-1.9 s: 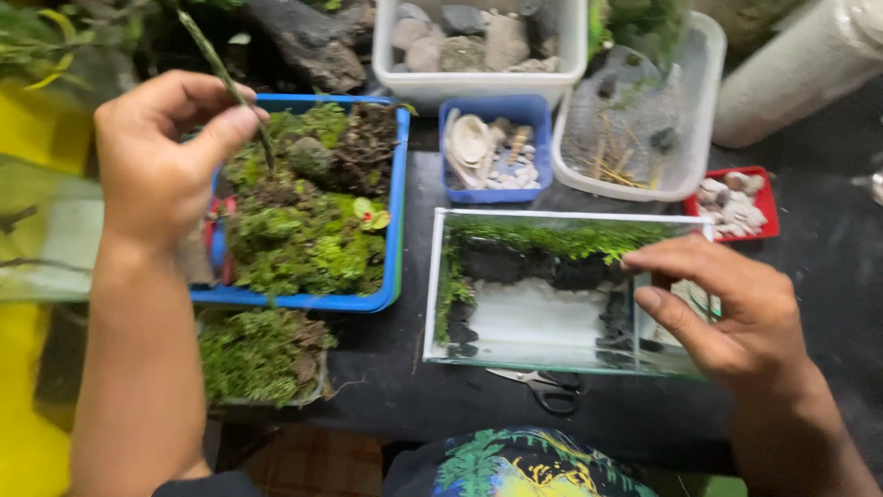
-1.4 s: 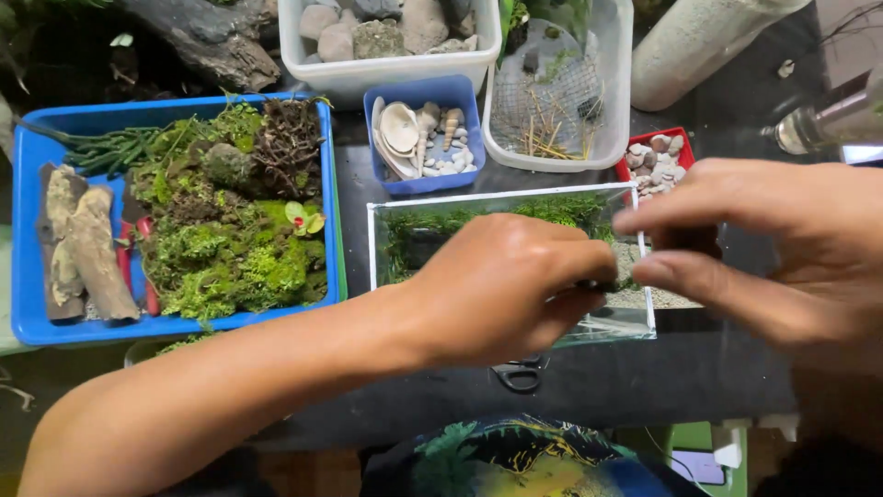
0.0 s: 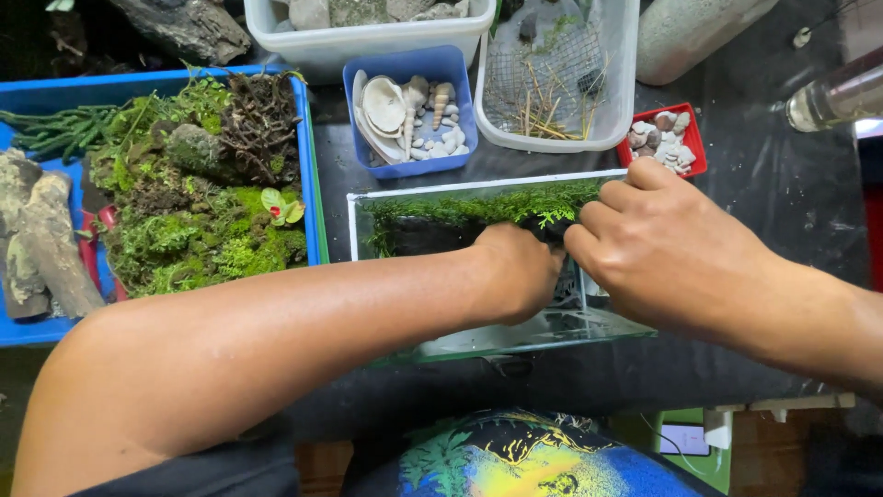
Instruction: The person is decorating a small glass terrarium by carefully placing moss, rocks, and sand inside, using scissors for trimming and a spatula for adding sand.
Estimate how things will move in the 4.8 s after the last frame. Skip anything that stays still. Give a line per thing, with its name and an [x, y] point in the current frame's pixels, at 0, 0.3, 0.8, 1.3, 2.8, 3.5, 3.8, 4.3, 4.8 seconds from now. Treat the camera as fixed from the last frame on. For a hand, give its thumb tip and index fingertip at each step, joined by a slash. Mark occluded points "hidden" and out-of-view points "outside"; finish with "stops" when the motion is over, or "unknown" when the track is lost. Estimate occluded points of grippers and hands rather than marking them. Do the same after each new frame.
left hand: [536, 280]/[552, 266] [540, 277]/[546, 268] [533, 279]/[542, 276] [538, 279]/[538, 285] [541, 276]/[565, 261] [541, 271]/[547, 280] [528, 280]/[534, 293] [537, 276]/[547, 279] [540, 279]/[549, 275]

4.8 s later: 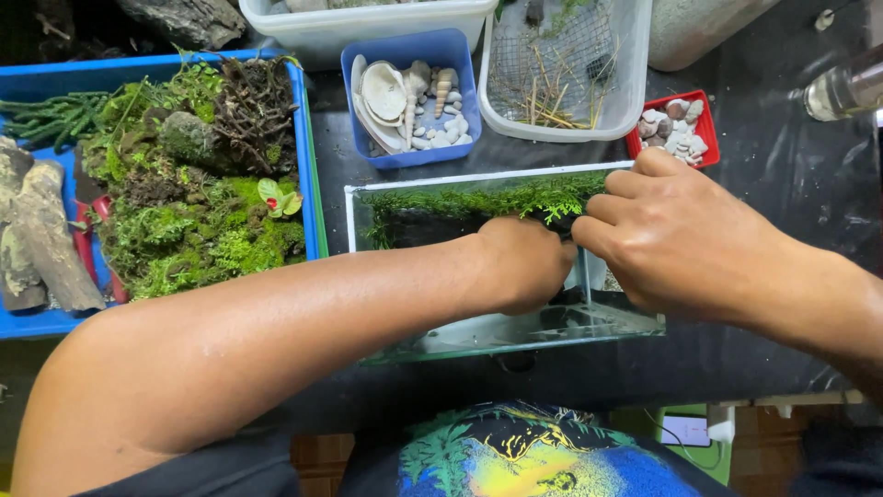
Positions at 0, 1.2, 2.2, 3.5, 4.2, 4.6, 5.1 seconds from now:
green plant stem: hidden hidden hidden hidden hidden [28, 98] outside
left hand: [544, 272]/[553, 268] [544, 267]/[569, 252] [543, 279]/[551, 279] [43, 134]/[54, 109] [66, 148]/[60, 103] [43, 117]/[29, 97] outside
right hand: [614, 229]/[625, 253] [623, 232]/[631, 215] [663, 223]/[676, 187] [609, 247]/[618, 236] [601, 241]/[609, 227] [600, 239]/[608, 228] [596, 232]/[602, 226]

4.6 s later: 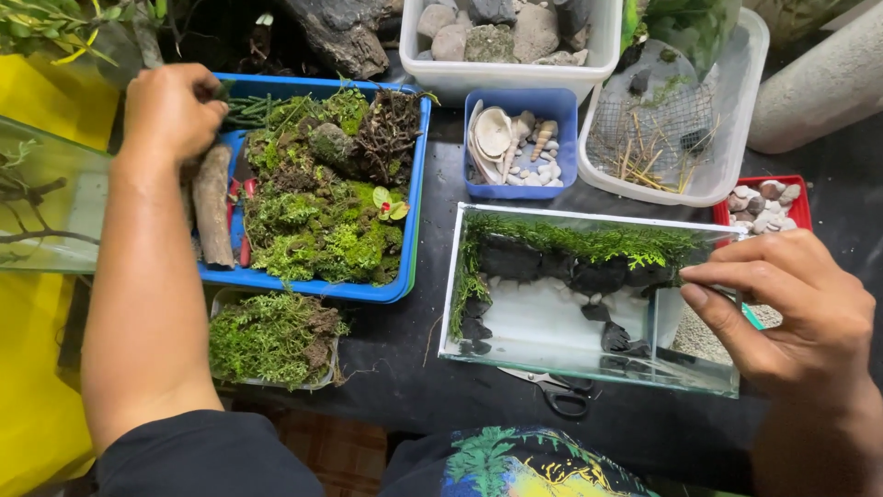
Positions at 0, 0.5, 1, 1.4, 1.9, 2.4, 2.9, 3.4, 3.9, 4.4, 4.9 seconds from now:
green plant stem: [221, 90] [193, 67] [217, 46] [168, 35] [382, 144] [638, 273] hidden hidden hidden [665, 284] [662, 287]
left hand: [226, 105]/[221, 89] [207, 74]/[191, 62] [233, 51]/[220, 56] [194, 42]/[186, 44] [363, 149]/[363, 139] [603, 272]/[607, 262] [547, 327]/[587, 326] [582, 333]/[593, 335] [605, 328]/[618, 325] [609, 314]/[632, 311] [608, 315]/[612, 323]
right hand: [681, 281]/[690, 272] [678, 274]/[684, 270] [675, 273]/[683, 266] [676, 272]/[684, 265] [676, 273]/[690, 255] [674, 292]/[675, 288] [726, 311]/[740, 331] [676, 306]/[690, 326] [673, 294]/[686, 308] [725, 265]/[749, 290] [729, 271]/[742, 305]

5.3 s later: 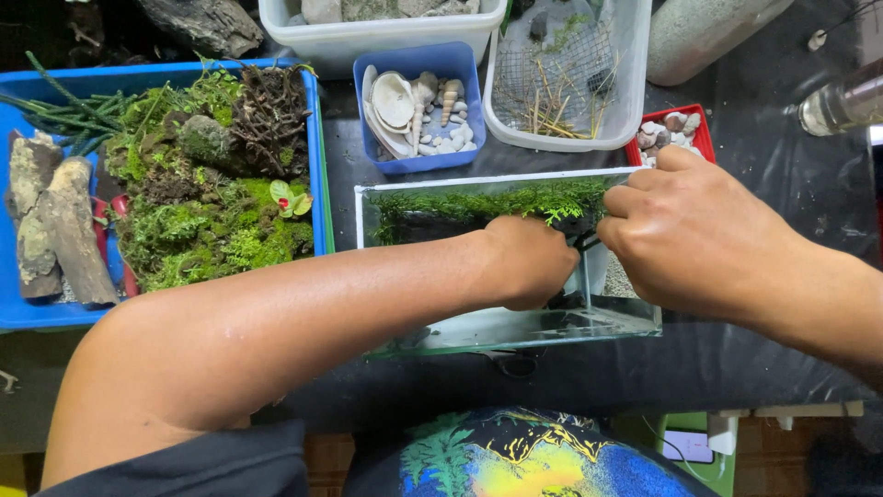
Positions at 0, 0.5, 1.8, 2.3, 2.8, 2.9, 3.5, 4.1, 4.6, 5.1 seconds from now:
left hand: [541, 272]/[549, 279] [543, 271]/[552, 277] [551, 266]/[568, 260] [564, 262]/[569, 261] [562, 266]/[561, 270] [561, 264]/[559, 270] [551, 267]/[550, 280] [548, 270]/[550, 279] [525, 282]/[524, 290] [544, 281]/[545, 291]
right hand: [641, 229]/[649, 254] [632, 222]/[664, 255] [634, 217]/[654, 251] [616, 217]/[623, 236] [611, 224]/[616, 244] [608, 220]/[617, 251] [592, 215]/[619, 254] [590, 217]/[605, 249] [602, 216]/[619, 256] [599, 222]/[612, 256]

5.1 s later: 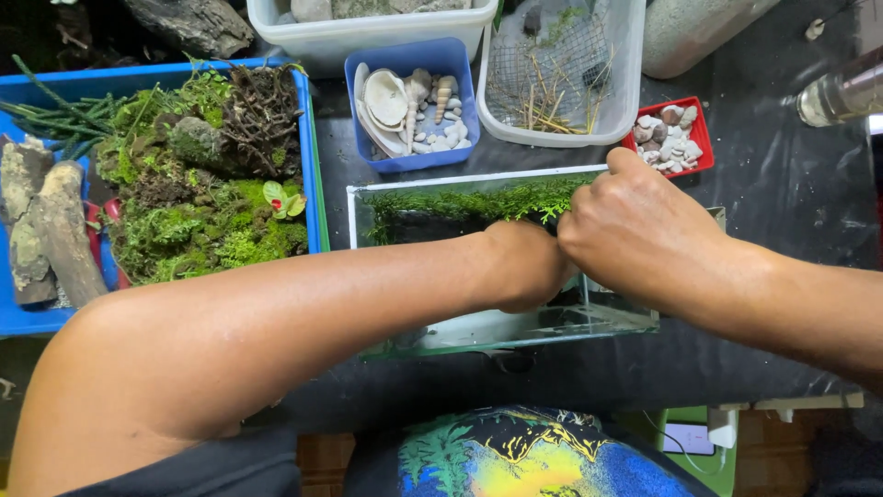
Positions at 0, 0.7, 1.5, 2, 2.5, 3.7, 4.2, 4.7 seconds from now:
left hand: [542, 276]/[543, 285] [531, 282]/[539, 292] [518, 273]/[513, 287] [526, 272]/[535, 284] [534, 267]/[549, 264] [549, 259]/[589, 236] [553, 258]/[582, 242] [555, 260]/[596, 235]
right hand: [596, 215]/[610, 249] [598, 213]/[610, 245] [599, 214]/[609, 250] [603, 211]/[614, 251] [625, 227]/[624, 245] [621, 194]/[660, 206] [633, 186]/[662, 223] [617, 194]/[651, 216]

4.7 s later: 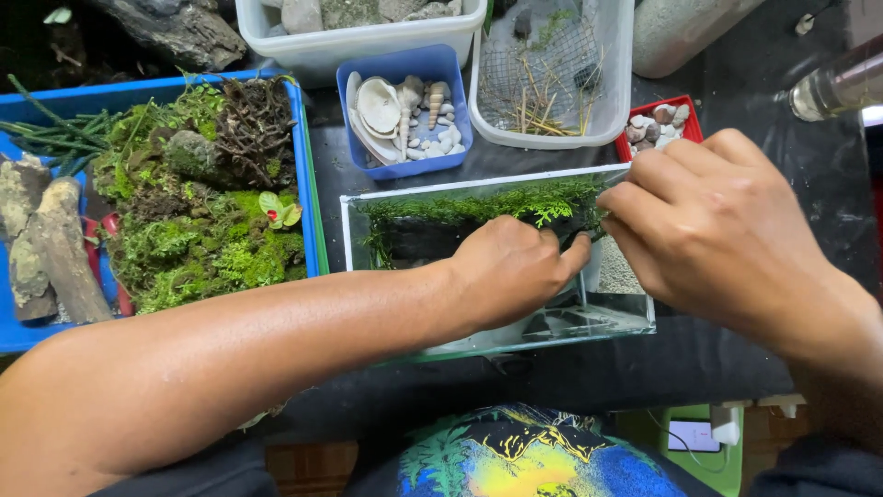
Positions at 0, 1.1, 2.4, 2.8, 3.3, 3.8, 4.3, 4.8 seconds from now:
left hand: [547, 263]/[588, 237] [543, 266]/[571, 247] [527, 288]/[527, 290] [532, 284]/[537, 281] [528, 281]/[532, 282] [527, 273]/[582, 263] [529, 271]/[560, 263] [534, 287]/[562, 291]
right hand: [603, 197]/[637, 219] [636, 308]/[581, 235] [620, 285]/[592, 225] [627, 304]/[589, 242] [664, 273]/[621, 242] [680, 270]/[653, 236] [668, 264]/[643, 235] [663, 260]/[644, 236]

